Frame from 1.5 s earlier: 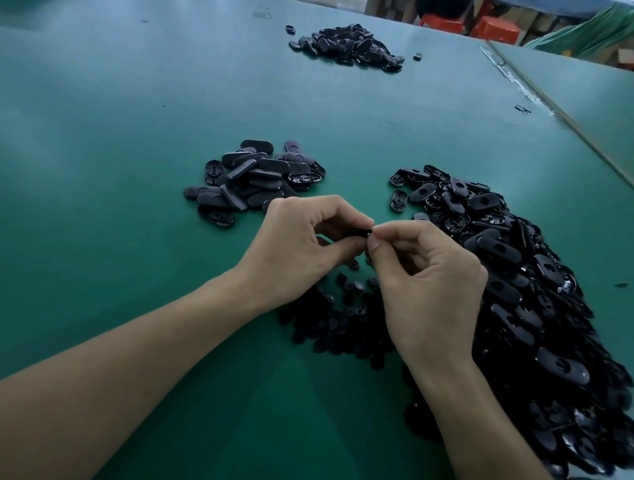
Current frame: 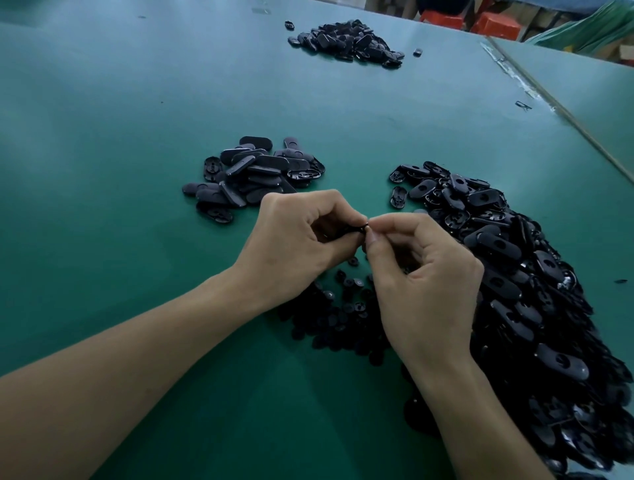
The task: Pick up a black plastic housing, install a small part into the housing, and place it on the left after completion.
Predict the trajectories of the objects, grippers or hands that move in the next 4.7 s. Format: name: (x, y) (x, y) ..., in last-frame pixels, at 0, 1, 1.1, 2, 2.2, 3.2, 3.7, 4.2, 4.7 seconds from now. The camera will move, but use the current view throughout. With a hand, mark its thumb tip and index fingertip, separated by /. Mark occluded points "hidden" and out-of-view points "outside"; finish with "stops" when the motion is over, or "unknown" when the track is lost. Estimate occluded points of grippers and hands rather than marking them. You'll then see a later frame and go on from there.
black oval plastic housing: (351, 230) (363, 225) (363, 226) (363, 222) (361, 221) (361, 225) (368, 227) (360, 225) (357, 224)
left hand: (357, 235)/(361, 225) (369, 225)/(373, 219) (369, 228)/(374, 220) (360, 231)/(359, 213) (361, 229)/(358, 213) (358, 231)/(366, 216) (360, 233)/(368, 218) stops
right hand: (371, 229)/(364, 223) (376, 228)/(372, 217) (376, 230)/(373, 218) (372, 235)/(371, 213) (372, 237)/(368, 219) (369, 234)/(366, 229) (371, 232)/(392, 224) (370, 231)/(382, 238) (366, 235)/(374, 230)

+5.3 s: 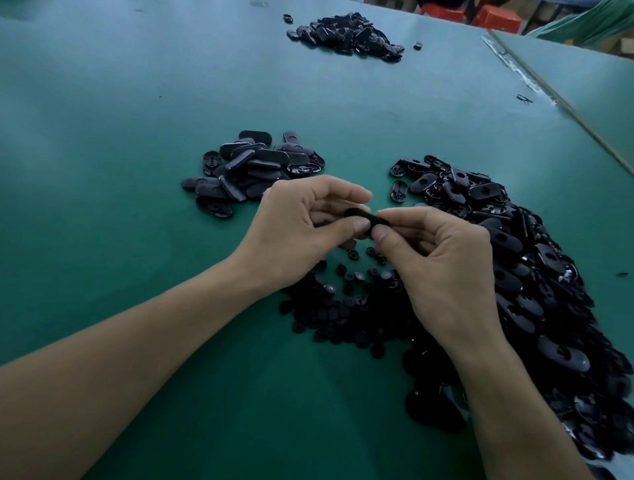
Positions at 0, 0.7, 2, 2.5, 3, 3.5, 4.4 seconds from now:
black oval plastic housing: (367, 218) (367, 222) (366, 209) (362, 205) (364, 205) (361, 213) (359, 216)
left hand: (364, 226)/(369, 199) (359, 231)/(362, 210) (359, 224)/(364, 200) (351, 209)/(355, 194) (346, 206)/(356, 191) (367, 229)/(365, 203) (362, 207)/(356, 194)
right hand: (371, 227)/(374, 212) (369, 229)/(373, 221) (374, 214)/(374, 215) (384, 211)/(372, 204) (387, 212)/(393, 194) (376, 212)/(377, 211) (368, 218)/(375, 211)

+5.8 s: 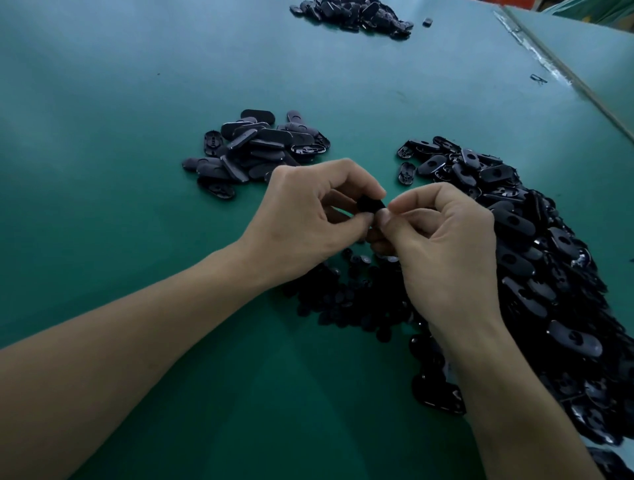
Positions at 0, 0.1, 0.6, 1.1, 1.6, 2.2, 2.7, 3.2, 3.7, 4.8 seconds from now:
black oval plastic housing: (371, 206) (369, 205) (369, 200) (372, 195) (370, 200) (340, 118) (268, 138) stops
black oval plastic housing: hidden hidden hidden hidden hidden (432, 219) (428, 222) (395, 192) (364, 195) (362, 175)
left hand: (366, 215)/(379, 195) (370, 214)/(380, 192) (370, 206)/(378, 184) (373, 207)/(376, 173) (367, 211)/(372, 186) (333, 121)/(327, 100) (282, 131)/(286, 114) (369, 170)/(370, 161) (374, 194)/(370, 163) (368, 191)/(369, 166)
right hand: (380, 211)/(389, 211) (385, 210)/(386, 207) (377, 211)/(371, 191) (380, 207)/(382, 195) (379, 208)/(378, 202) (438, 215)/(435, 187) (430, 225)/(433, 208) (387, 197)/(399, 186) (379, 201)/(379, 196) (367, 215)/(364, 196)

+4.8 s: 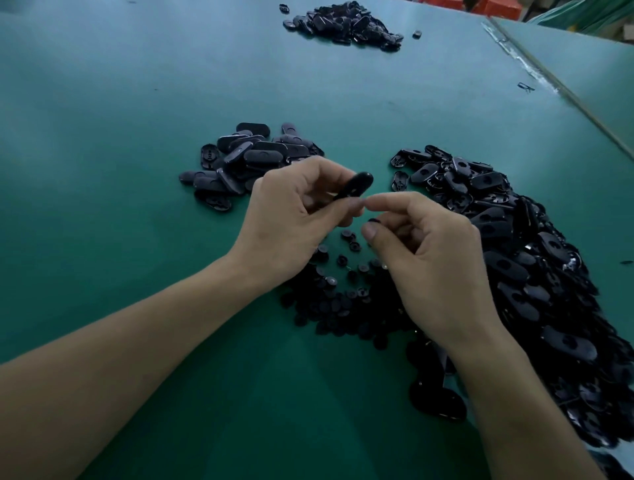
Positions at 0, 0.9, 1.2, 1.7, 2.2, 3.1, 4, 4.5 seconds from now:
black oval plastic housing: (355, 187) (361, 210) (361, 211) (364, 215) (362, 213) (365, 214) (372, 213) (374, 211)
left hand: (362, 202)/(362, 178) (372, 218)/(378, 197) (369, 216)/(378, 196) (366, 221)/(380, 203) (364, 218)/(380, 196) (367, 221)/(374, 201) (364, 210)/(375, 192) (338, 181)/(346, 181)
right hand: (361, 225)/(358, 207) (373, 214)/(371, 206) (373, 215)/(370, 207) (373, 220)/(383, 221) (375, 215)/(378, 198) (371, 222)/(373, 216) (365, 223)/(364, 203) (368, 215)/(367, 216)

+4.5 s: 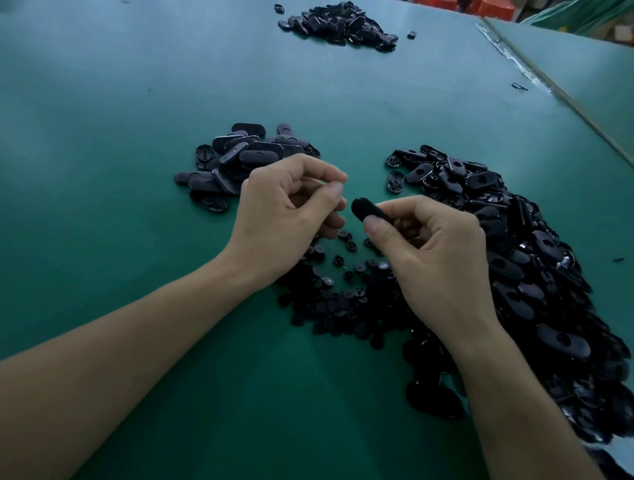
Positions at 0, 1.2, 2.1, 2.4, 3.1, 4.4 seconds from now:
black oval plastic housing: (371, 213) (274, 175) hidden hidden hidden (278, 163)
left hand: (335, 183)/(343, 183) (247, 143)/(236, 138) (321, 176)/(325, 173) (322, 176)/(326, 174) (329, 186)/(333, 184) (361, 208)/(362, 192)
right hand: (365, 216)/(364, 217) (424, 240)/(413, 217) (426, 234)/(416, 207) (430, 230)/(418, 206) (435, 229)/(422, 210) (408, 207)/(403, 180)

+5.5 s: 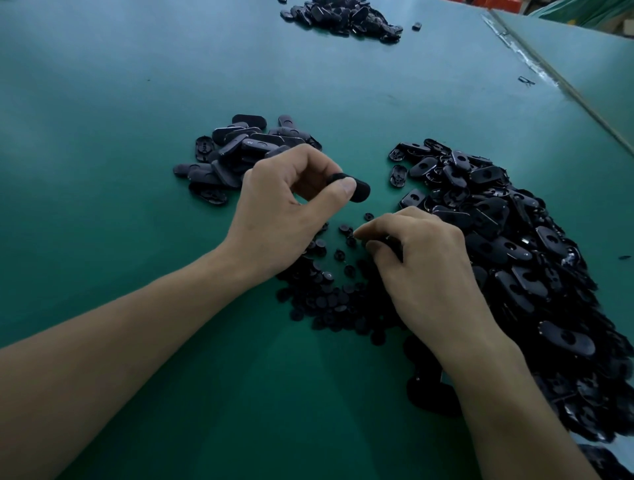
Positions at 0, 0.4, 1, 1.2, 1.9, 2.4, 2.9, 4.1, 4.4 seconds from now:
black oval plastic housing: (349, 187) (350, 189) (351, 190) (350, 192) (352, 194) (352, 196) (351, 197) (357, 204) (357, 206)
small round black plastic insert: hidden hidden hidden hidden (352, 231) (361, 224) (370, 216) hidden hidden
left hand: (351, 178)/(345, 183) (353, 180)/(342, 188) (352, 181)/(343, 189) (353, 182)/(343, 188) (353, 184)/(345, 191) (355, 187)/(346, 193) (352, 190)/(353, 187) (360, 207)/(368, 192) (358, 211)/(368, 197)
right hand: (375, 240)/(356, 227) (367, 235)/(359, 211) (353, 234)/(357, 213) (351, 236)/(355, 219) (346, 236)/(350, 234) (351, 220)/(357, 228) (362, 219)/(360, 197) (374, 209)/(371, 204) (372, 212)/(367, 206)

